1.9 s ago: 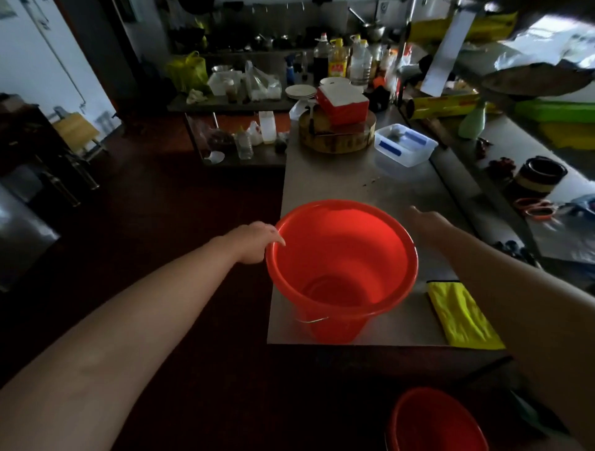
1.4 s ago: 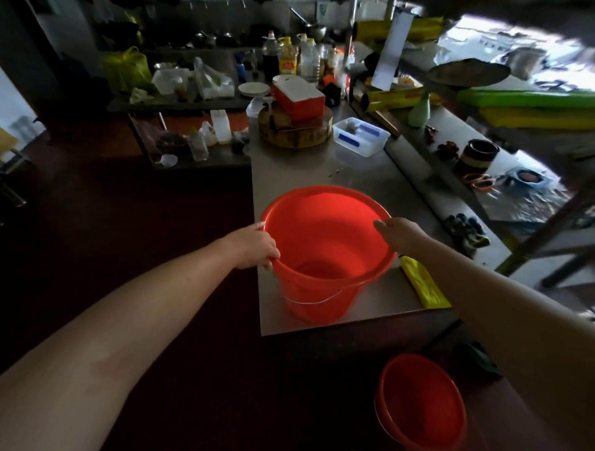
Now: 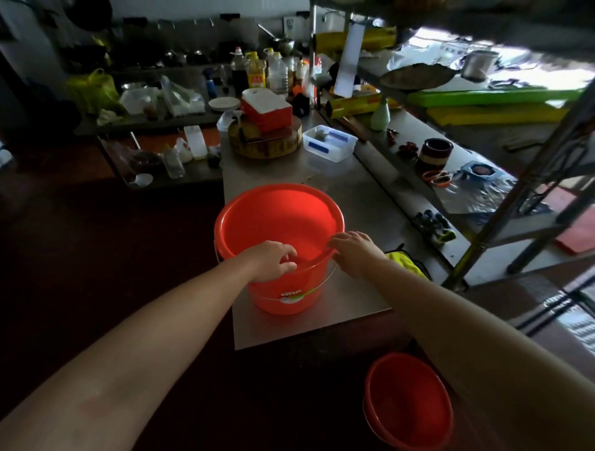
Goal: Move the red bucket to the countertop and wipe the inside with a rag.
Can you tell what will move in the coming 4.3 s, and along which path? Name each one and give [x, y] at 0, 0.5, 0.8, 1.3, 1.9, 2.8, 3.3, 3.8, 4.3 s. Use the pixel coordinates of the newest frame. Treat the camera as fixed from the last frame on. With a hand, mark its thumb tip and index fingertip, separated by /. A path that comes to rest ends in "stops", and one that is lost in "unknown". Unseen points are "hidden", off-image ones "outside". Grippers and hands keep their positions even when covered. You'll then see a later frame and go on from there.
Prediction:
large red plastic bucket: [280, 244] [257, 244] [257, 244] [257, 244] [257, 244] [284, 243] [285, 243] [282, 246] [288, 248]
yellow rag with black trim: [406, 263] [406, 263] [417, 270] [403, 275] [417, 263] [313, 246] [304, 265] [309, 260] [326, 254]
left hand: [297, 264]/[297, 254] [390, 230]/[384, 230] [403, 261]/[405, 260] [402, 300]/[406, 292] [399, 238]/[403, 232] [256, 268]/[257, 252] [275, 280]/[268, 271] [261, 284]/[259, 276] [291, 293]/[287, 279]
right hand: [335, 254]/[327, 245] [432, 243]/[427, 246] [438, 264]/[433, 264] [437, 295]/[430, 292] [427, 251]/[438, 252] [294, 259]/[293, 246] [279, 272]/[293, 262] [297, 286]/[291, 263] [298, 297]/[293, 268]

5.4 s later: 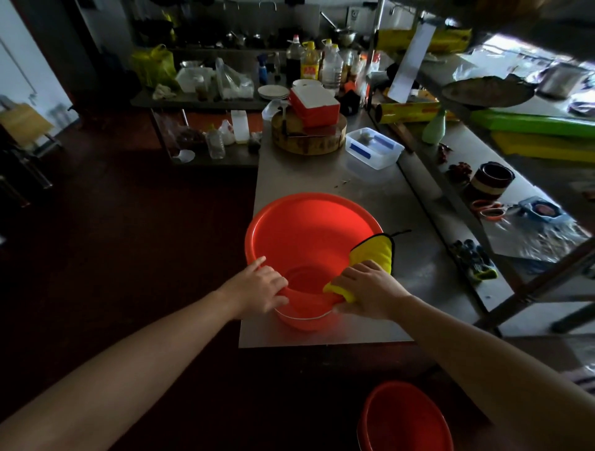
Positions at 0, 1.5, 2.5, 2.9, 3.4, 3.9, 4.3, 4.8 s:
large red plastic bucket: [314, 259] [318, 253] [325, 259] [326, 253] [328, 249] [328, 250] [345, 283] [339, 279]
yellow rag with black trim: [366, 265] [370, 264] [378, 272] [374, 269] [376, 265] [381, 273] [364, 330] [359, 329]
left hand: [290, 301]/[289, 283] [327, 303]/[322, 293] [265, 275]/[281, 261] [298, 286]/[305, 278] [322, 289]/[323, 275] [311, 302]/[311, 284] [295, 368]/[289, 337] [312, 366]/[303, 334]
right hand: [331, 302]/[330, 282] [332, 303]/[337, 277] [341, 300]/[347, 279] [337, 295]/[342, 272] [339, 292]/[340, 269] [338, 287]/[348, 284] [320, 330]/[325, 331] [345, 378]/[328, 332]

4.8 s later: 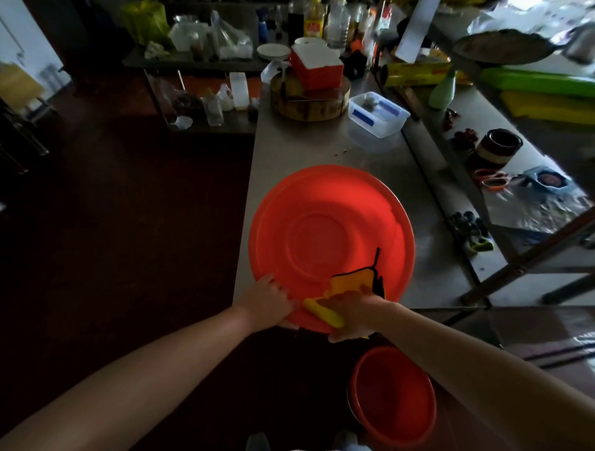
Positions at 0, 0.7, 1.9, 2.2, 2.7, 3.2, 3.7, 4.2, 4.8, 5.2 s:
large red plastic bucket: [331, 247] [347, 263] [348, 257] [344, 260] [339, 259] [344, 259] [351, 265] [345, 264] [354, 260] [350, 256]
yellow rag with black trim: [348, 295] [342, 294] [322, 282] [345, 275] [341, 284] [337, 296] [342, 307] [343, 313] [335, 282] [346, 302]
left hand: [299, 329]/[293, 299] [317, 352]/[294, 328] [322, 345]/[299, 328] [324, 345]/[303, 328] [321, 350]/[300, 326] [323, 349]/[301, 321] [323, 355]/[300, 326] [321, 356]/[298, 330] [329, 354]/[306, 330] [324, 349]/[298, 326]
right hand: [331, 340]/[317, 298] [318, 308]/[321, 292] [301, 281]/[302, 279] [322, 294]/[317, 283] [321, 294]/[330, 288] [321, 309]/[327, 298] [327, 319]/[328, 302] [324, 328]/[324, 311] [316, 289]/[320, 282] [328, 318]/[326, 304]

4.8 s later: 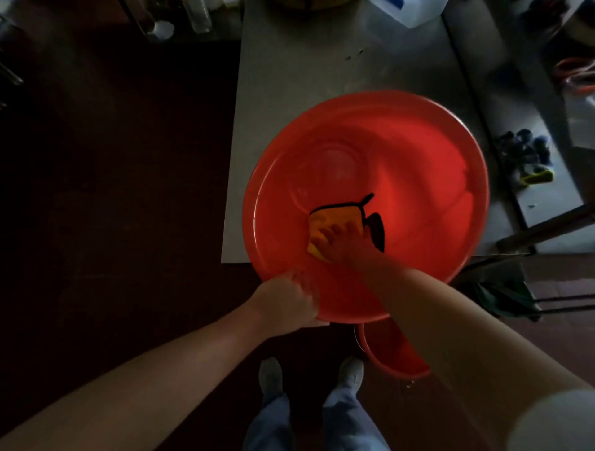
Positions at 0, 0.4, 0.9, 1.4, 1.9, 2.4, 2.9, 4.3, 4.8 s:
large red plastic bucket: [363, 205] [357, 201] [360, 201] [356, 196] [353, 197] [332, 202] [341, 195] [360, 210] [358, 212]
yellow rag with black trim: [339, 231] [350, 260] [346, 250] [339, 241] [340, 276] [343, 273] [343, 270] [353, 243] [379, 250]
left hand: [326, 323]/[300, 292] [320, 318]/[289, 289] [325, 319]/[291, 294] [319, 313]/[286, 292] [301, 304]/[277, 272] [263, 285]/[264, 249] [304, 309]/[277, 288] [317, 317]/[290, 294] [318, 322]/[290, 300]
right hand: [314, 240]/[321, 229] [327, 280]/[325, 260] [327, 263]/[323, 246] [315, 249]/[325, 242] [326, 325]/[333, 272] [353, 321]/[333, 276] [325, 283]/[326, 268] [328, 254]/[338, 236] [348, 275]/[356, 254]

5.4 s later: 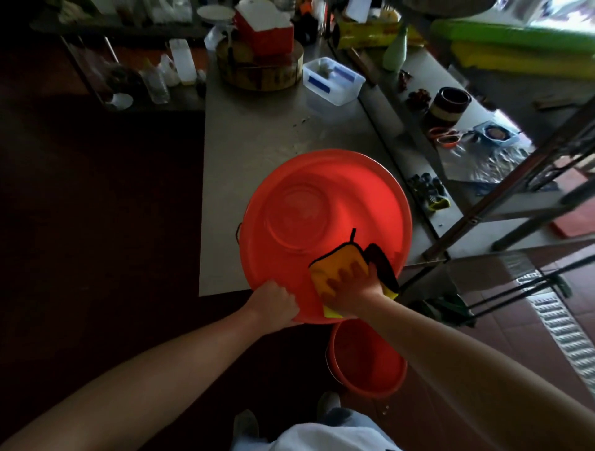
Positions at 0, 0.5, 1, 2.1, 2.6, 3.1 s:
yellow rag with black trim: [346, 277] [320, 272] [313, 260] [318, 265] [316, 279] [330, 288]
left hand: [306, 320]/[284, 308] [297, 328]/[271, 318] [297, 319]/[274, 313] [291, 322]/[271, 322] [296, 333]/[268, 311] [270, 323]/[247, 293]
right hand: [320, 295]/[325, 277] [302, 281]/[307, 269] [295, 270]/[300, 261] [298, 274]/[306, 265] [302, 298]/[303, 277] [340, 319]/[319, 291]

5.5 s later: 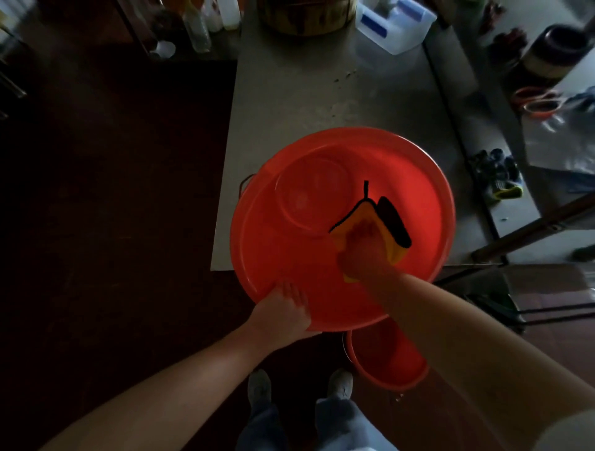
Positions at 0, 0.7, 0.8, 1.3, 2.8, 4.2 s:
yellow rag with black trim: [369, 237] [389, 254] [365, 279] [385, 279] [360, 283] [355, 261]
left hand: [314, 332]/[283, 303] [308, 337]/[279, 312] [312, 333]/[284, 309] [291, 328]/[268, 296] [307, 335]/[285, 306] [308, 337]/[279, 316]
right hand: [337, 261]/[350, 250] [351, 276]/[365, 251] [330, 287]/[344, 266] [338, 297]/[353, 273] [327, 292]/[337, 273] [325, 288]/[334, 265]

